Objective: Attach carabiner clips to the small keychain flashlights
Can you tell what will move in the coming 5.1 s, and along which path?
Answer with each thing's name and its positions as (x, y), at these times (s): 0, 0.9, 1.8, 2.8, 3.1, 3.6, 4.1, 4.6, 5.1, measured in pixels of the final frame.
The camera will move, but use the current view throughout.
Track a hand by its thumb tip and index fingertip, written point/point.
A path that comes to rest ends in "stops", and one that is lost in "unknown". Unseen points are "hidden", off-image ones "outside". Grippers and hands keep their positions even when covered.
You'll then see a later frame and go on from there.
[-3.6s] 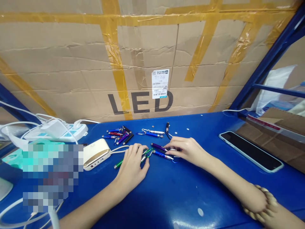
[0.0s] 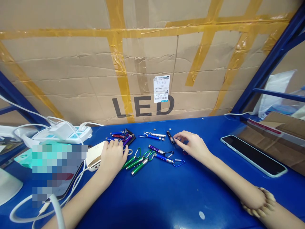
dark keychain flashlight: hidden hidden hidden hidden hidden (123, 134) (130, 129) (135, 125) (125, 139)
left hand: (126, 145)/(121, 144) (122, 139)/(124, 137) (118, 141)/(125, 139) (115, 136)/(123, 135) (123, 135)/(123, 138) (123, 132)/(124, 131) unknown
right hand: (176, 139)/(174, 139) (176, 140)/(173, 141) (177, 140)/(174, 141) (177, 140)/(175, 141) (179, 140)/(177, 141) (180, 141)/(178, 141) (179, 143)/(176, 142) (178, 143)/(178, 144) (181, 138)/(179, 140)

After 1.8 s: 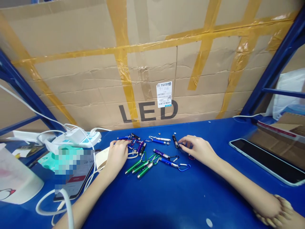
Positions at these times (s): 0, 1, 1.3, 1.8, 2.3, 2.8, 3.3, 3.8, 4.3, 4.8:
dark keychain flashlight: hidden hidden hidden (129, 138) (135, 133) (140, 129) (131, 143) (128, 146) (128, 151) (127, 151)
left hand: (125, 145)/(131, 143) (122, 140)/(129, 139) (129, 140)/(129, 142) (129, 136)/(130, 136) unknown

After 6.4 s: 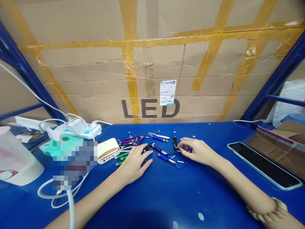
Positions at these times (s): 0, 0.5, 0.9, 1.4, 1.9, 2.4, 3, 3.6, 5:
purple flashlight with dark carabiner: (160, 151) (160, 151) (160, 151) (160, 151) (160, 151) (165, 153) (160, 155) (160, 159) (160, 159)
black flashlight with black carabiner: (175, 143) (173, 142) (170, 148) stops
black flashlight without clip: (149, 147) (153, 145) (168, 168) (169, 164) (167, 162) (164, 166) stops
purple keychain flashlight: (140, 141) (140, 141) (140, 141) (140, 141) (140, 141) (140, 141) (140, 141) (139, 140) (154, 148)
purple carabiner clip with cap: hidden hidden hidden (190, 153) (189, 155) (194, 145) (190, 144) (194, 142) (188, 142)
left hand: (151, 159)/(154, 151) (152, 159)/(156, 147) (160, 178)/(171, 173) (160, 175)/(170, 165) (159, 171)/(167, 168) (153, 158)/(159, 148) (152, 157)/(156, 154) (144, 150)/(144, 142) (152, 158)/(158, 151)
right hand: (180, 148)/(178, 150) (177, 150)/(173, 148) (175, 149)/(168, 148) (191, 158)/(188, 149) (188, 161)/(185, 154) (189, 147)/(189, 149) (190, 145)/(187, 146) (191, 142)/(190, 143) (187, 143)/(185, 143)

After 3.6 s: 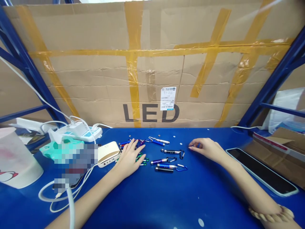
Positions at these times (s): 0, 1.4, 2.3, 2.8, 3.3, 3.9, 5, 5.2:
purple keychain flashlight: (140, 143) (154, 151) (146, 149) (148, 152) (150, 152) (146, 153) (154, 162) (154, 159)
purple carabiner clip with cap: (193, 146) (187, 147) hidden hidden hidden (184, 150) stops
left hand: (144, 154)/(145, 145) (153, 161)/(158, 155) (158, 167)/(165, 159) (152, 156)/(154, 148) (145, 153)/(151, 147) (148, 152)/(150, 151) (156, 161)/(156, 166) (154, 160)/(156, 165)
right hand: (191, 146)/(189, 147) (186, 147)/(185, 148) (177, 154)/(175, 153) (178, 151)/(175, 150) (172, 155)/(169, 152) (157, 155)/(157, 156) (161, 150)/(157, 148) (159, 155)/(156, 153)

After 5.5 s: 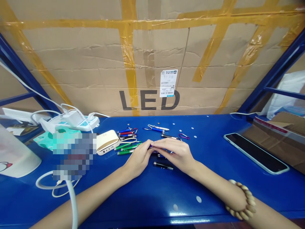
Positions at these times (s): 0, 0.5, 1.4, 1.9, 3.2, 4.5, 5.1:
purple keychain flashlight: (152, 146) (151, 145) (146, 143) (152, 145) (148, 144) (150, 145) (149, 142)
left hand: (153, 146)/(154, 151) (153, 146)/(155, 149) (150, 141)/(151, 147) (153, 146)/(157, 148) (151, 144)/(155, 139) (152, 146)/(156, 144) (150, 144)/(155, 142)
right hand: (158, 148)/(150, 145) (154, 151)/(151, 147) (165, 141)/(165, 143) (158, 147)/(155, 146) (171, 141)/(168, 139) (161, 147)/(154, 148) (157, 150)/(151, 144)

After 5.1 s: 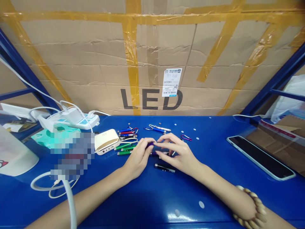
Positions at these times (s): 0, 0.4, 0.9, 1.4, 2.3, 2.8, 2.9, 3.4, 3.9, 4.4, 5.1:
purple keychain flashlight: (151, 144) (148, 141) (144, 142) (144, 142) (144, 146) (145, 146) (145, 146) (144, 146) (144, 148) (148, 151) (142, 147)
purple carabiner clip with cap: hidden (170, 141) (170, 141) (173, 130) (160, 144) (160, 146) (159, 146) (159, 144) (160, 149) (163, 154) (153, 144)
left hand: (152, 145)/(156, 144) (149, 141)/(155, 139) (148, 139)/(151, 137) (151, 142)/(151, 138) (153, 143)/(149, 145) (153, 144)/(149, 146) (154, 144)/(149, 146) (154, 144)/(149, 145) (151, 145)/(148, 148) (153, 149)/(153, 152) (153, 145)/(146, 145)
right hand: (159, 153)/(153, 146) (172, 133)/(169, 134) (173, 140)/(168, 141) (169, 134)/(171, 133) (158, 148)/(156, 143) (161, 144)/(156, 143) (160, 144)/(158, 143) (162, 141)/(158, 140) (158, 153)/(151, 144) (156, 154)/(156, 158) (157, 145)/(153, 144)

